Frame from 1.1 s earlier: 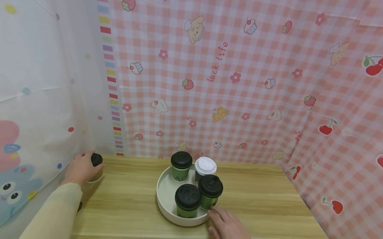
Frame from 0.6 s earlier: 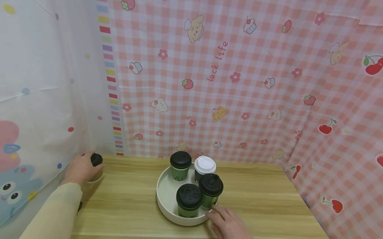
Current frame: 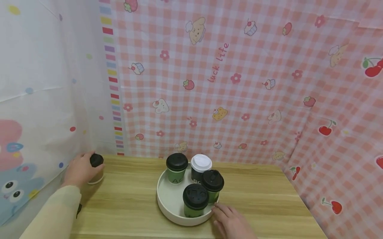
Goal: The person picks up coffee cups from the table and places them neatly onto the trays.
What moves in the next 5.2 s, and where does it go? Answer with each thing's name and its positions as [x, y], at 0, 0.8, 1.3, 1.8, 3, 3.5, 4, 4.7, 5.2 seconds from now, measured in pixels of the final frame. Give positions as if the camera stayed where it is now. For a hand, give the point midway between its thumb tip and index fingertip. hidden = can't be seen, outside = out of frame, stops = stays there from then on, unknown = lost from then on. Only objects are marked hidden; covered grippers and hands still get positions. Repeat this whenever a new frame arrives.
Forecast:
brown paper coffee cup with black lid: [96, 168] [91, 162] [88, 165] [95, 166] [125, 169] [137, 171] [154, 174] [163, 180] [167, 183]
left hand: [102, 157] [99, 153] [97, 157] [105, 159] [134, 163] [147, 166] [161, 168] [170, 174] [173, 176]

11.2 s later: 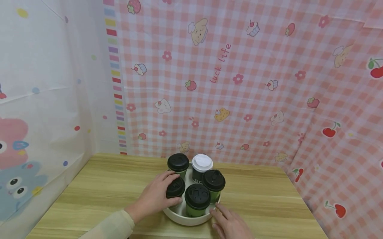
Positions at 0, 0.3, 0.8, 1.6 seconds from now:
left hand: [180, 184] [179, 183] [171, 183] [145, 198]

